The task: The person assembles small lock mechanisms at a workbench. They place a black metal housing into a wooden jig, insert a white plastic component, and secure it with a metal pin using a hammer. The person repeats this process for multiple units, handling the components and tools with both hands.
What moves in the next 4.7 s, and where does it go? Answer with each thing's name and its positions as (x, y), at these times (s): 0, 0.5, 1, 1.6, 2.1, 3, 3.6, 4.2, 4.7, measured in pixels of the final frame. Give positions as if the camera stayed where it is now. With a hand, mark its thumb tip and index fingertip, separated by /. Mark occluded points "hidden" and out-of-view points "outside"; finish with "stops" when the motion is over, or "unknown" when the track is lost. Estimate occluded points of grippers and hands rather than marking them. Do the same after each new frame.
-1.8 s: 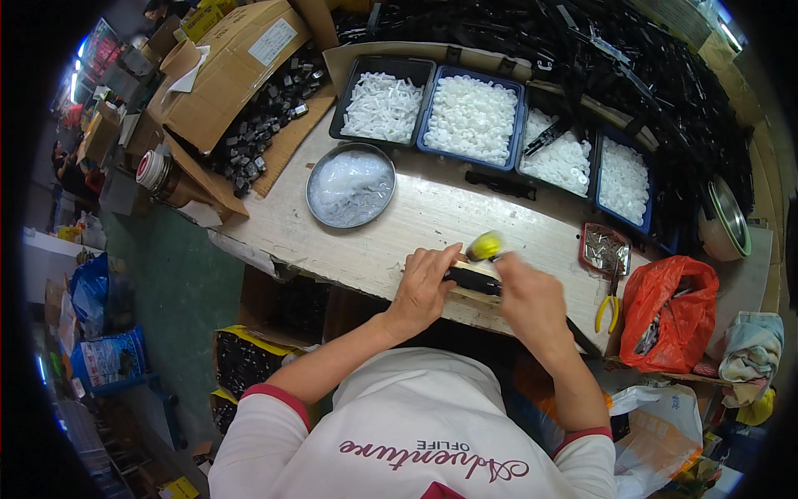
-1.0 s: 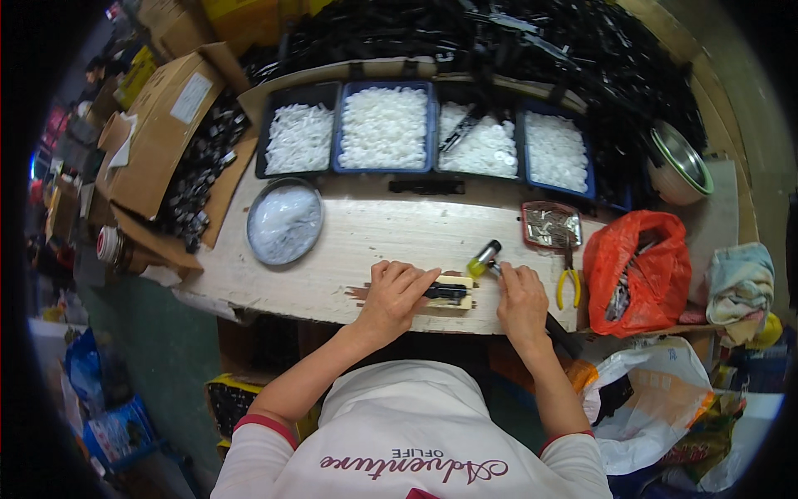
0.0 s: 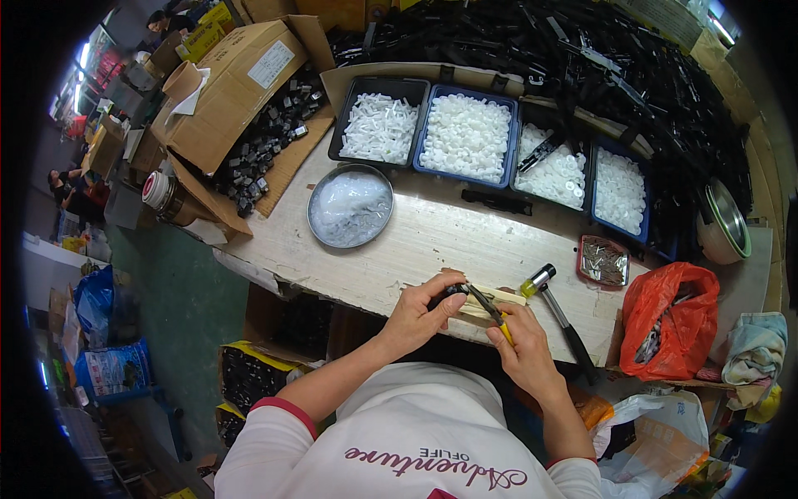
yellow-handled pliers: (491, 312) (482, 313) (442, 344) (597, 306) (607, 307) stops
assembled black lock mechanism: (441, 297) (440, 302) (386, 362) hidden hidden hidden hidden hidden hidden
black lock housing: (541, 152) (541, 152) (541, 152) (541, 152) (541, 152) (510, 248) (464, 299) stops
small metal latch block: hidden hidden hidden hidden (284, 201) (304, 227) (290, 242) (309, 253) (448, 292)
left hand: (463, 300)/(466, 284) (458, 304)/(457, 283) (399, 331)/(416, 338) (284, 204)/(272, 197) (288, 207)/(280, 194) (299, 233)/(303, 221) (289, 247)/(293, 236) (308, 250)/(309, 241) (451, 285)/(447, 280)
right hand: (489, 331)/(498, 323) (479, 336)/(491, 326) (454, 359)/(466, 345) (588, 311)/(596, 315) (578, 239)/(580, 231) (529, 263)/(517, 245) (473, 316)/(464, 288) (465, 314)/(466, 280) (467, 312)/(470, 283)

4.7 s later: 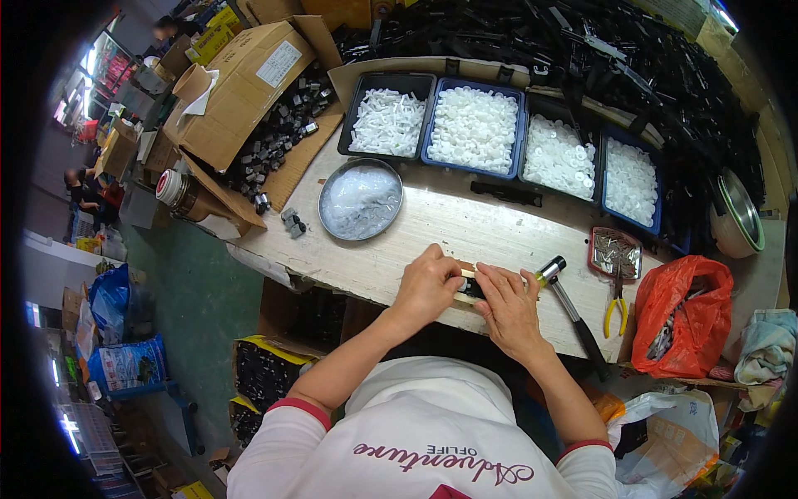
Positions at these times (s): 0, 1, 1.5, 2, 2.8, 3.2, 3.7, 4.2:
black lock housing: (475, 291) (492, 289) stops
white plastic roller: hidden hidden (471, 146) (493, 265) (485, 270) (480, 269) (470, 279) hidden
thin metal pin: hidden hidden hidden (508, 268) (494, 263) (483, 268) hidden hidden
left hand: (461, 277)/(457, 272) (491, 154)/(482, 146) (471, 150)/(473, 144) (491, 269)/(496, 254) (483, 276)/(489, 260) (479, 279)/(484, 264) (463, 289)/(471, 273) (525, 212)/(521, 205)
right hand: (476, 305)/(479, 275) (606, 249)/(610, 242) (605, 249)/(606, 245) (522, 267)/(521, 267) (498, 273)/(503, 269) (483, 273)/(488, 269) (481, 290)/(479, 284) (598, 254)/(602, 244)

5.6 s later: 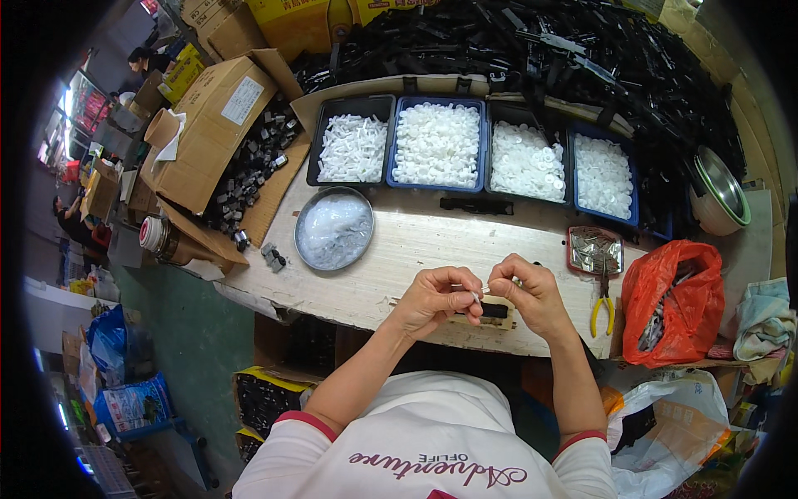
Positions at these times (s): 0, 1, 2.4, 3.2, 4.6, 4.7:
white plastic disc: (476, 298) (466, 302) (459, 305) (452, 304) stops
thin metal pin: (486, 293) (470, 301) hidden hidden hidden hidden
left hand: (469, 296)/(472, 289) (461, 299)/(467, 295) (458, 317)/(460, 298) (579, 188)/(581, 186) (479, 298)/(483, 293) (474, 296)/(477, 291)
right hand: (491, 287)/(494, 287) (473, 301)/(468, 286) (482, 314)/(476, 302) (579, 257)/(577, 251) (499, 293)/(497, 288) (497, 294)/(496, 288)

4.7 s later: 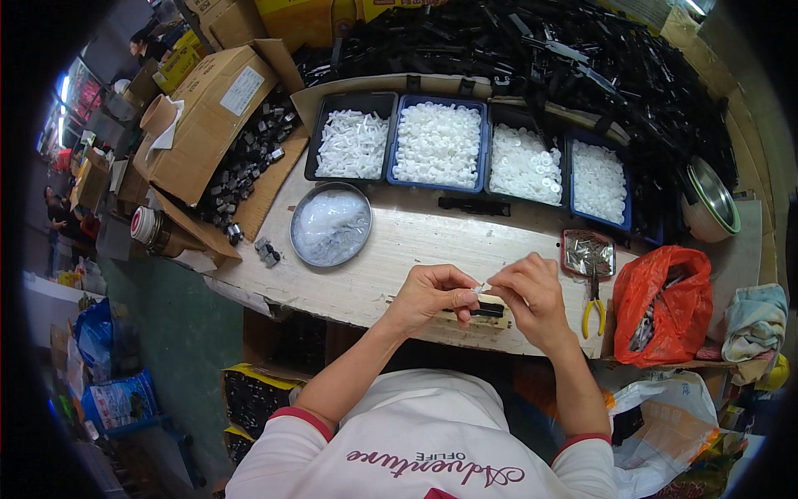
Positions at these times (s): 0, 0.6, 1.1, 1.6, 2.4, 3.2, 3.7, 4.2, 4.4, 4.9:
small white plastic wheel: (478, 289) (465, 305) (463, 305) (463, 305) (463, 305) (463, 305) (463, 305) (463, 305) (463, 305) hidden
grey metal slider bar: hidden hidden hidden hidden hidden (672, 288) (593, 277) (468, 281) (465, 283) (473, 299)
small white plastic rod: hidden hidden hidden hidden (341, 132) (342, 179) (344, 216) (436, 276) (442, 280) (451, 295)
left hand: (472, 295)/(475, 290) (454, 313)/(454, 305) (457, 312)/(457, 305) (464, 315)/(465, 308) (346, 140)/(347, 132) (360, 208)/(359, 206) (353, 220)/(352, 211) (429, 284)/(429, 274) (436, 287)/(436, 279) (452, 304)/(455, 291)
right hand: (494, 294)/(495, 287) (476, 311)/(478, 307) (508, 298)/(509, 294) (653, 297)/(661, 289) (662, 291)/(664, 286) (670, 290)/(672, 282) (595, 291)/(598, 276) (474, 291)/(474, 276) (474, 293)/(471, 279) (494, 299)/(491, 292)

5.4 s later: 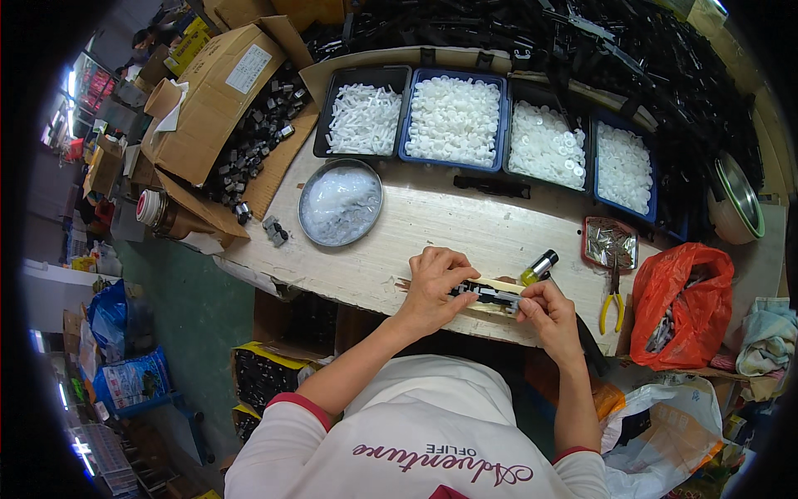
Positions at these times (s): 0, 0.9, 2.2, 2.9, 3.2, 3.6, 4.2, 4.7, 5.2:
yellow-tipped hammer: (562, 299) (562, 299) (562, 299) (562, 299) (562, 299) (560, 301) (552, 334) (553, 339) (523, 316)
black lock cover: hidden hidden hidden (493, 262) (486, 292) (485, 293) (480, 291) (479, 291) (472, 290)
left hand: (472, 301)/(475, 279) (473, 301)/(476, 279) (470, 302)/(474, 297) (478, 294)/(482, 256) (455, 302)/(471, 282) (448, 304)/(471, 288) (441, 301)/(480, 293) (449, 304)/(480, 297) (441, 292)/(470, 255)
right hand: (521, 300)/(523, 300) (513, 299)/(515, 298) (516, 255)/(517, 252) (494, 278)/(485, 270) (555, 280)/(550, 278) (561, 294)/(563, 284) (537, 318)/(540, 301) (522, 318)/(533, 316) (500, 298)/(510, 297)

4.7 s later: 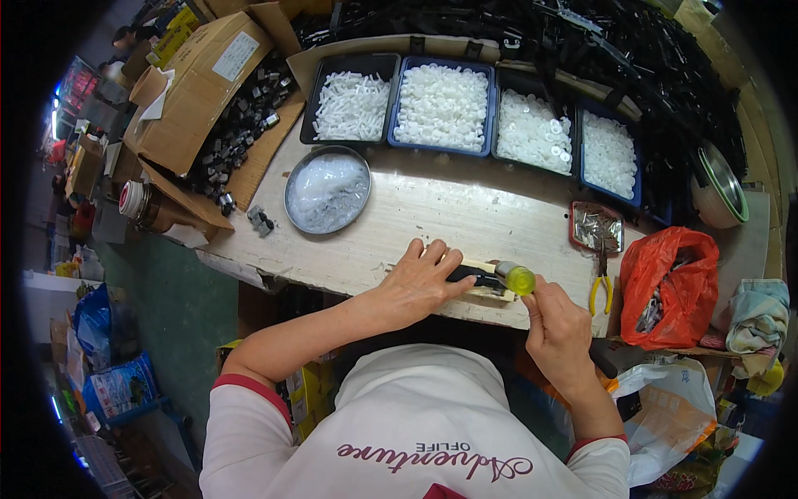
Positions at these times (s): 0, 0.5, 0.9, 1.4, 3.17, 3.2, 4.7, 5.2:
yellow-tipped hammer: (549, 318) (518, 296) (507, 266) (551, 285) (546, 272) stops
yellow-handled pliers: (601, 278) (601, 278) (601, 278) (601, 278) (451, 308) (445, 306) hidden (603, 268)
black lock housing: (474, 279) (474, 279) (474, 279) (474, 279) (387, 330) (383, 330) hidden hidden
black lock cover: (470, 274) (463, 273) (463, 273) (463, 273) (387, 328) (383, 327) hidden hidden
black lock housing: hidden hidden hidden hidden hidden hidden (561, 113) (458, 267)
small metal latch block: (264, 226) (264, 226) (264, 226) (264, 226) (264, 226) (264, 226) (259, 241) (413, 261)
left hand: (440, 289)/(470, 281) (431, 277)/(460, 238) (434, 279)/(432, 232) (453, 294)/(468, 249) (407, 292)/(422, 304) (401, 296)/(414, 306) (257, 244)/(260, 236) (409, 265)/(413, 253)
right hand: (515, 300)/(526, 297) (493, 279)/(503, 278) (471, 254)/(481, 256) (530, 261)/(535, 252) (461, 328)/(469, 316) (458, 325)/(468, 313) (563, 124)/(556, 119) (476, 282)/(469, 272)

